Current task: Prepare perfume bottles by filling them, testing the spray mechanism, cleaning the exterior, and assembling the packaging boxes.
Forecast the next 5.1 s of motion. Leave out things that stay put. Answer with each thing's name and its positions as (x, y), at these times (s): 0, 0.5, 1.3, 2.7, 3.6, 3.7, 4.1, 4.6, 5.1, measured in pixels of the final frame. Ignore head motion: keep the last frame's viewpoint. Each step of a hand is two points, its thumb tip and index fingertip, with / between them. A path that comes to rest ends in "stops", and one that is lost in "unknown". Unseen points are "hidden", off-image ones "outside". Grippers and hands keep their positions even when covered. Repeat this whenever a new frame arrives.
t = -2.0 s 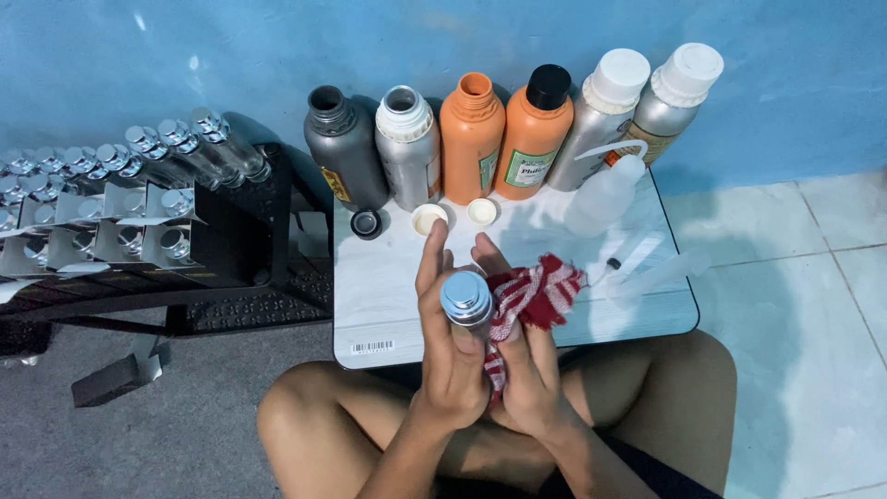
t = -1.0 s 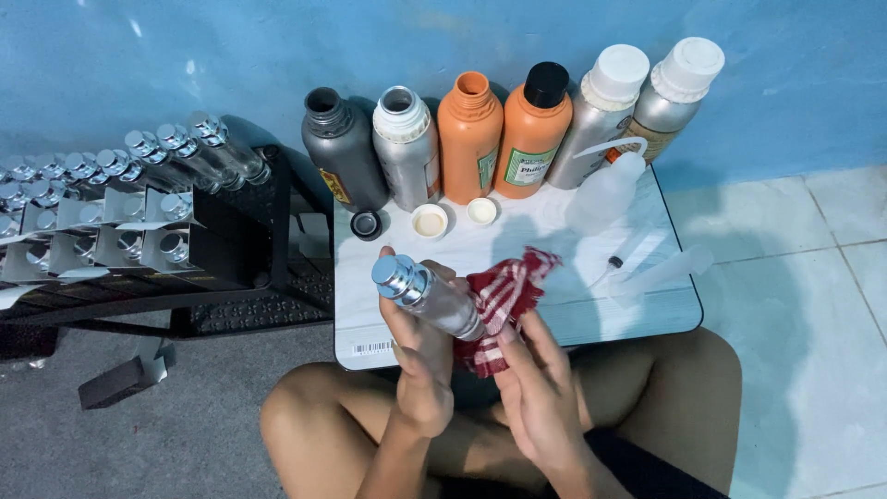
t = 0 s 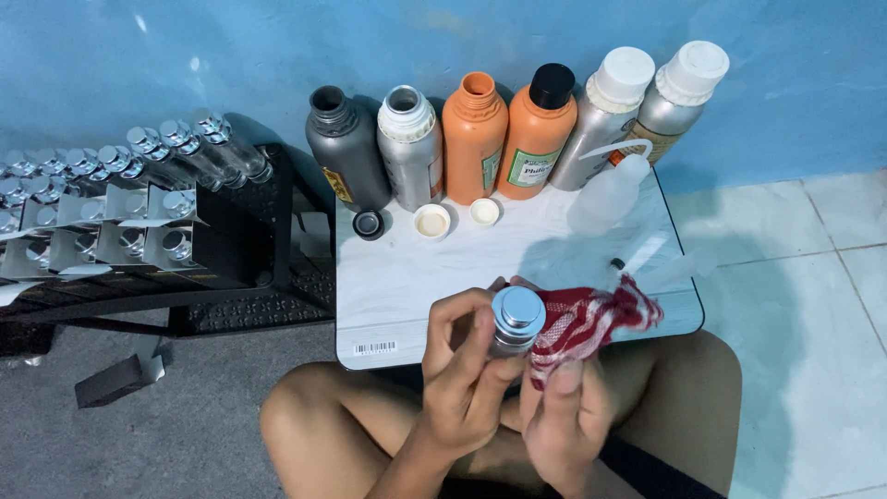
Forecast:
clear perfume bottle with silver cap: (513, 328) (507, 320) (488, 324) (497, 335) (484, 331) (483, 330) (483, 328) (487, 337) (494, 340)
red and white checked cloth: (588, 319) (562, 274) (476, 266) (566, 306) (530, 369) (525, 369) (542, 363) (548, 357) (544, 324)
left hand: (506, 351)/(483, 314) (502, 350)/(483, 284) (478, 368)/(478, 282) (498, 374)/(473, 293) (496, 381)/(466, 284) (489, 388)/(464, 281) (494, 402)/(467, 278) (500, 442)/(468, 289) (493, 379)/(471, 291)
right hand: (568, 369)/(541, 337) (556, 319)/(529, 297) (513, 336)/(483, 333) (535, 364)/(548, 348) (519, 375)/(525, 357) (521, 383)/(516, 360) (545, 372)/(544, 352) (565, 374)/(556, 352) (542, 328)/(546, 314)

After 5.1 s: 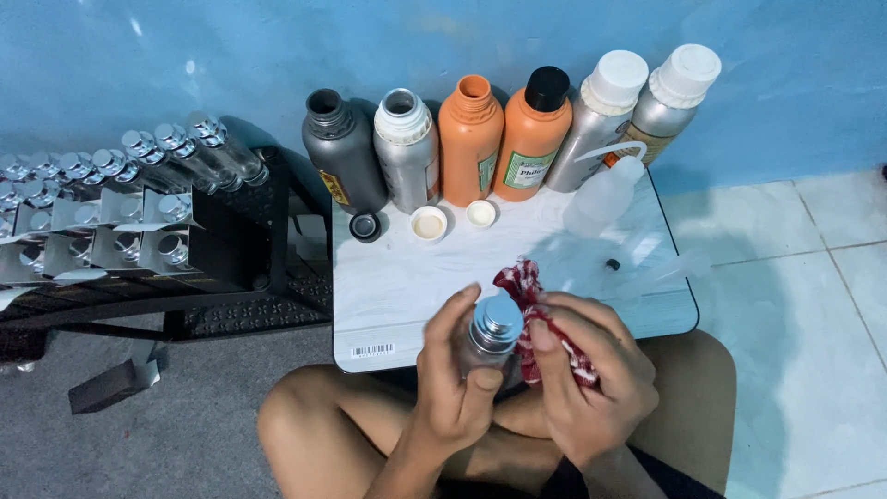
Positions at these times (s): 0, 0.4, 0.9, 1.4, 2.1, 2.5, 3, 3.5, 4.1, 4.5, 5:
clear perfume bottle with silver cap: (491, 338) (473, 344) (539, 329) (537, 314) (515, 337) (509, 344) (516, 385) (512, 391) (509, 365) (498, 382) (507, 367)
red and white checked cloth: (541, 322) (490, 383) (471, 329) (494, 320) (489, 358) (483, 366) (448, 385) (459, 396) (446, 358) (434, 341) (445, 356)
left hand: (490, 377)/(468, 290) (444, 372)/(460, 306) (451, 358)/(452, 258) (474, 350)/(484, 343) (481, 352)/(487, 320) (477, 345)/(480, 334) (441, 354)/(461, 317) (467, 380)/(448, 353) (454, 352)/(454, 319) (440, 333)/(433, 313) (463, 369)/(487, 321)
right hand: (539, 326)/(542, 312) (512, 350)/(477, 338) (530, 373)/(490, 315) (508, 332)/(500, 272) (481, 393)/(495, 321) (492, 358)/(492, 342) (544, 391)/(498, 425) (543, 383)/(472, 375) (509, 387)/(485, 356) (498, 399)/(494, 406) (484, 381)/(508, 333)

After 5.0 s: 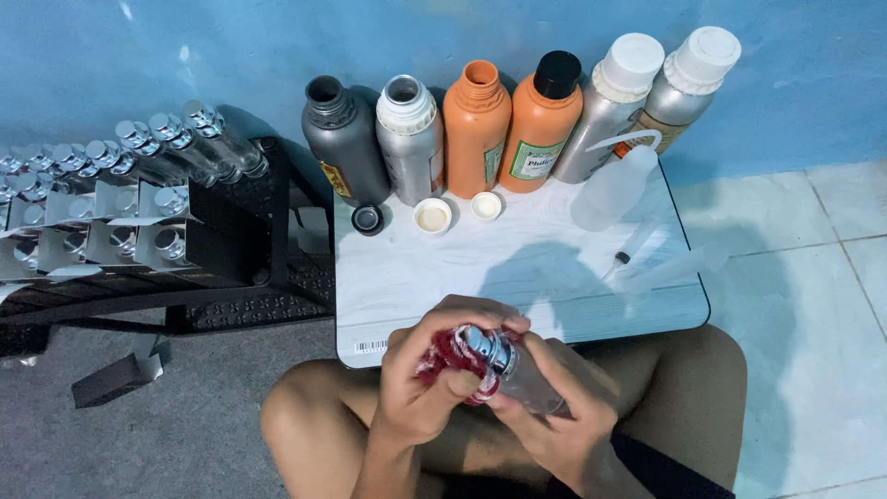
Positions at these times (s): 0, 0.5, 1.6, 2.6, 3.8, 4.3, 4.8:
clear perfume bottle with silver cap: (516, 371) (520, 364) (480, 405) (496, 385) (498, 342) (488, 333) (488, 352)
red and white checked cloth: (452, 363) (398, 335) (406, 357) (467, 321) (466, 268) (450, 280) (452, 295)
left hand: (472, 379)/(495, 325) (391, 331)/(408, 316) (409, 359)/(448, 357) (469, 324)/(509, 322) (393, 324)/(492, 260) (467, 302)/(456, 283) (470, 318)/(460, 317)
right hand: (492, 386)/(516, 336) (508, 390)/(506, 339) (492, 402)/(479, 427) (491, 379)/(481, 392) (472, 375)/(477, 335) (474, 352)/(494, 294) (462, 366)/(465, 345)

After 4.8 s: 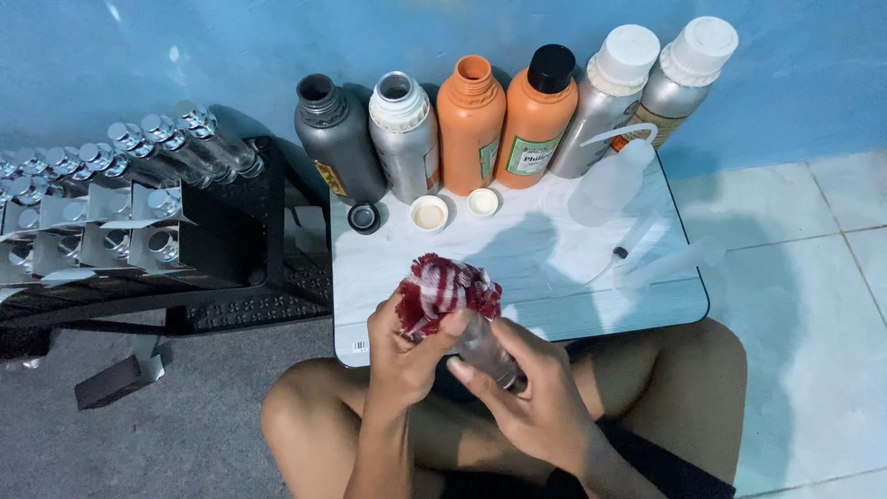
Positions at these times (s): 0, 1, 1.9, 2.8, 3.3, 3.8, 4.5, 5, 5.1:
clear perfume bottle with silver cap: (482, 349) (631, 275) (673, 300) (758, 306) (809, 293) (787, 260) (702, 259) (862, 305) (877, 311)
red and white checked cloth: (446, 292) (394, 328) (466, 295) (475, 325) (528, 261) (518, 232) (495, 284) (624, 309) (640, 299)
translucent plastic measuring cylinder: (669, 263) (669, 263) (669, 263) (669, 263) (669, 263) (669, 263) (653, 262) (791, 278) (815, 281)
left hand: (464, 316)/(455, 315) (457, 361)/(419, 308) (487, 300)/(487, 286) (500, 353)/(485, 312) (551, 272)/(529, 243) (532, 242)/(519, 209) (500, 301)/(495, 262) (638, 334)/(631, 296) (660, 319)/(650, 283)
right hand: (457, 364)/(460, 343) (596, 303)/(603, 281) (636, 326)/(644, 288) (707, 333)/(718, 281) (759, 311)/(771, 265) (715, 268)/(757, 257) (638, 270)/(685, 248) (768, 276)/(832, 278) (786, 274)/(849, 291)

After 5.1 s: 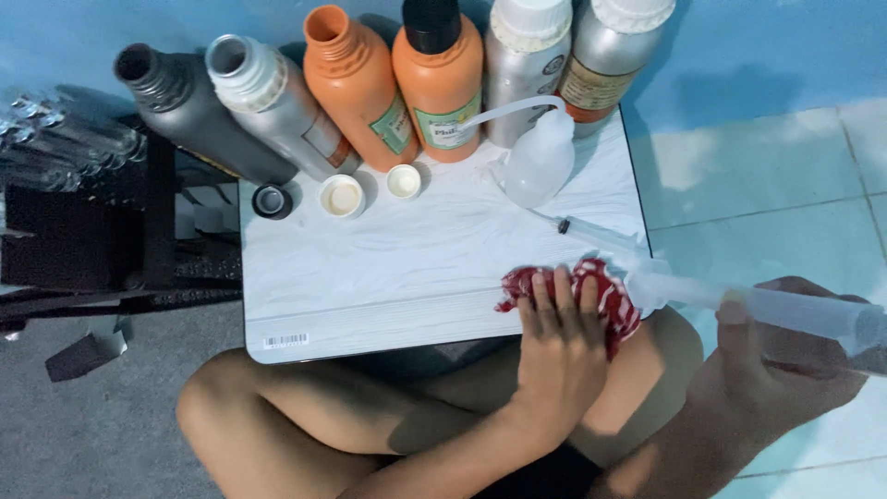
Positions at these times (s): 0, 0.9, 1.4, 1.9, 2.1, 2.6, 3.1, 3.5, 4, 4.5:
clear perfume bottle with silver cap: (832, 347) (827, 340) (591, 259) (513, 216) (500, 211) (551, 231) (680, 265) (711, 273) (833, 310) (821, 299)
red and white checked cloth: (577, 298) (509, 254) (354, 268) (300, 301) (356, 312) (334, 247) (307, 295) (469, 318) (639, 261) (631, 256)
translucent plastic measuring cylinder: (759, 304) (732, 303) (528, 244) (445, 214) (440, 200) stops
left hand: (596, 322)/(589, 279) (525, 266)/(516, 234) (365, 278)/(354, 246) (311, 311)/(297, 279) (373, 330)/(361, 296) (338, 258)/(335, 233) (305, 315)/(300, 284) (467, 346)/(471, 314) (641, 280)/(648, 258) (630, 269)/(638, 252)
right hand: (728, 290)/(807, 314) (706, 292)/(749, 296) (518, 257)/(532, 242) (446, 216)/(475, 215) (436, 210)/(468, 206) (480, 234)/(506, 221) (602, 246)/(608, 269) (631, 256)/(649, 264) (771, 269)/(800, 286) (756, 267)/(768, 286)

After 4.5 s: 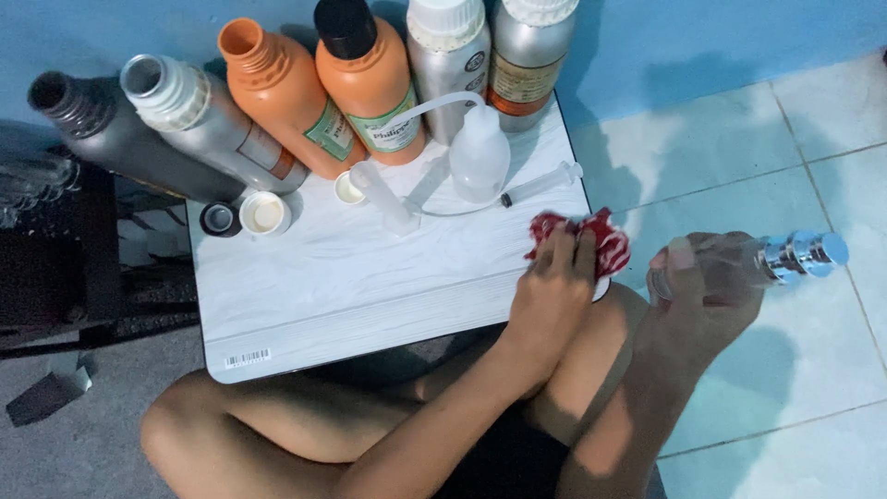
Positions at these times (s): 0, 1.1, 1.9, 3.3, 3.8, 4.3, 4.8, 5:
clear perfume bottle with silver cap: (746, 266) (373, 271) (382, 270) stops
red and white checked cloth: (579, 243) (288, 333) (452, 434) (436, 421) stops
black perfume box with white flaps: hidden hidden hidden (175, 290) (179, 292) (154, 313) (60, 387) (39, 417)
left hand: (576, 256)/(582, 238) (277, 365)/(277, 338) (442, 443)/(441, 430) (180, 297)/(175, 285) (192, 295)/(195, 284) (153, 334)/(149, 318) (50, 415)/(38, 403) (3, 468)/outside
right hand: (680, 242)/(693, 259) (346, 303)/(362, 283) (454, 400)/(456, 387) (154, 311)/(193, 270) (134, 315)/(173, 276) (168, 332)/(169, 305) (127, 394)/(87, 349) (95, 432)/(68, 387)

